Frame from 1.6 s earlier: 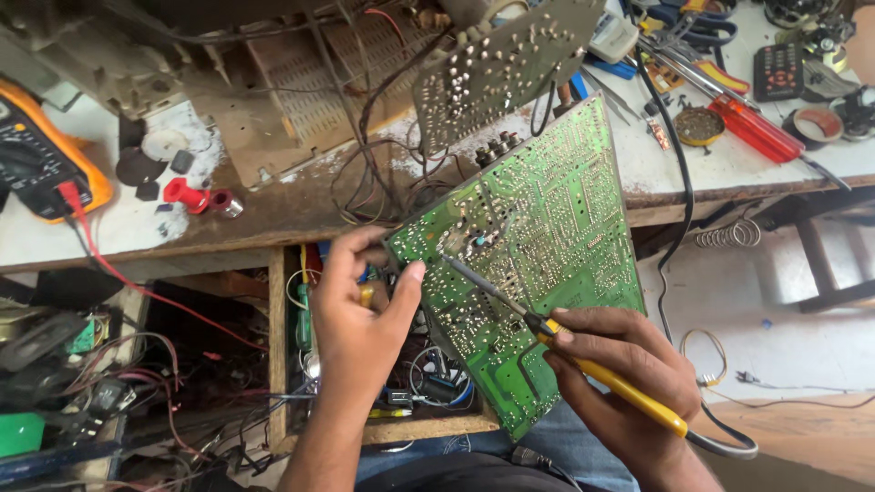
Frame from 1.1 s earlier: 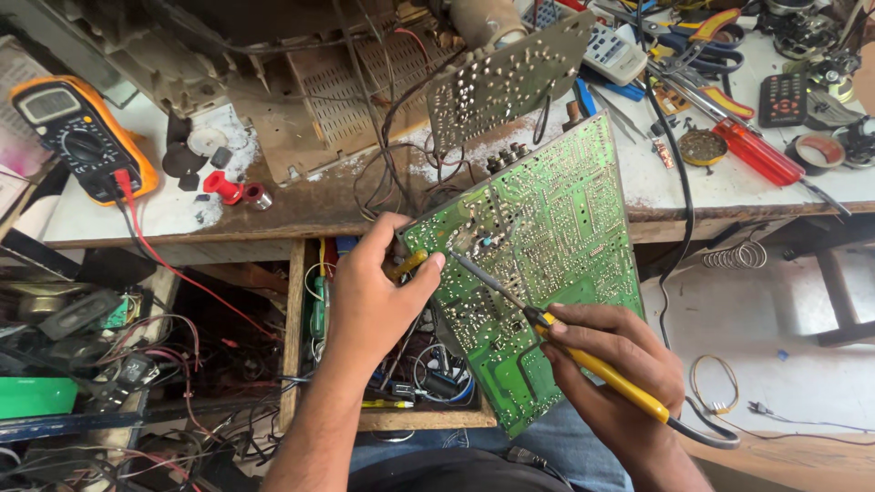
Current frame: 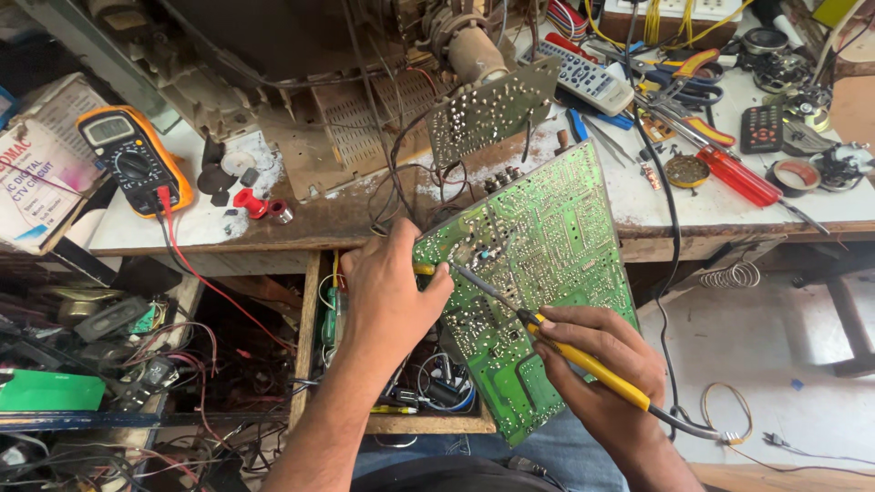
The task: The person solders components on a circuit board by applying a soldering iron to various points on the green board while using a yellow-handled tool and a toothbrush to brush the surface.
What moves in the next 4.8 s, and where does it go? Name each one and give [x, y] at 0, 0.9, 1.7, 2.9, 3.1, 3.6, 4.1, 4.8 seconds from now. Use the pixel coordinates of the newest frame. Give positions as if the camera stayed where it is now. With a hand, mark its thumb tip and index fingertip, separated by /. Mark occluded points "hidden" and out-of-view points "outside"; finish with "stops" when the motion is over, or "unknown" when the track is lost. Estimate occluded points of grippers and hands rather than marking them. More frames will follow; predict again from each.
yellow-handled soldering iron: [561, 344] [555, 342] [590, 338] [592, 332] [592, 329] [587, 317] [592, 314] [583, 321]
large green circuit board: [530, 280] [522, 283] [531, 265] [533, 256] [532, 253] [532, 255] [533, 255] [529, 238]
small yellow screwdriver: [422, 269] hidden [352, 198] stops
left hand: [448, 270]/[419, 239] [350, 203]/[362, 181] [436, 272]/[482, 192] [430, 323]/[481, 216] [431, 322]/[480, 211] [431, 326]/[474, 215] [429, 322]/[474, 220] [431, 319]/[485, 191]
right hand: [538, 345]/[547, 322] [536, 344]/[543, 320] [575, 341]/[588, 320] [580, 345]/[586, 317] [578, 341]/[587, 314] [577, 330]/[574, 299] [578, 325]/[585, 295] [566, 331]/[577, 302]

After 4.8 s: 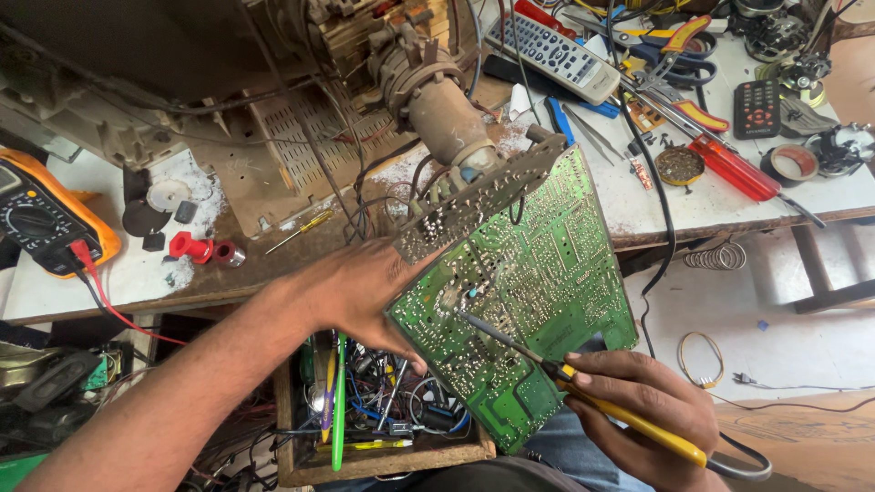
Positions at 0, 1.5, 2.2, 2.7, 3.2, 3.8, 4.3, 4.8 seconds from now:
yellow-handled soldering iron: [588, 388] [596, 364] [597, 367] [598, 352] [597, 343] [596, 343] [598, 348] [605, 359]
right hand: [567, 394]/[579, 370] [596, 387]/[583, 370] [592, 380]/[589, 362] [585, 366]/[592, 346] [587, 357]/[594, 331] [582, 354]/[589, 329] [584, 359]/[590, 332] [590, 369]/[599, 343]

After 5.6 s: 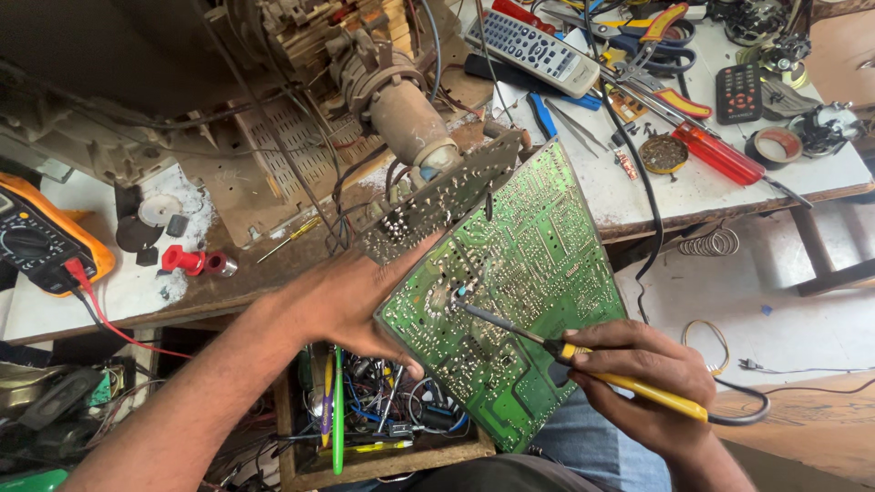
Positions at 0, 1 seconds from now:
yellow-handled soldering iron: [588, 361] [569, 375]
left hand: [411, 374]/[435, 230] [390, 310]/[436, 232]
right hand: [576, 372]/[578, 354] [552, 380]/[564, 351]

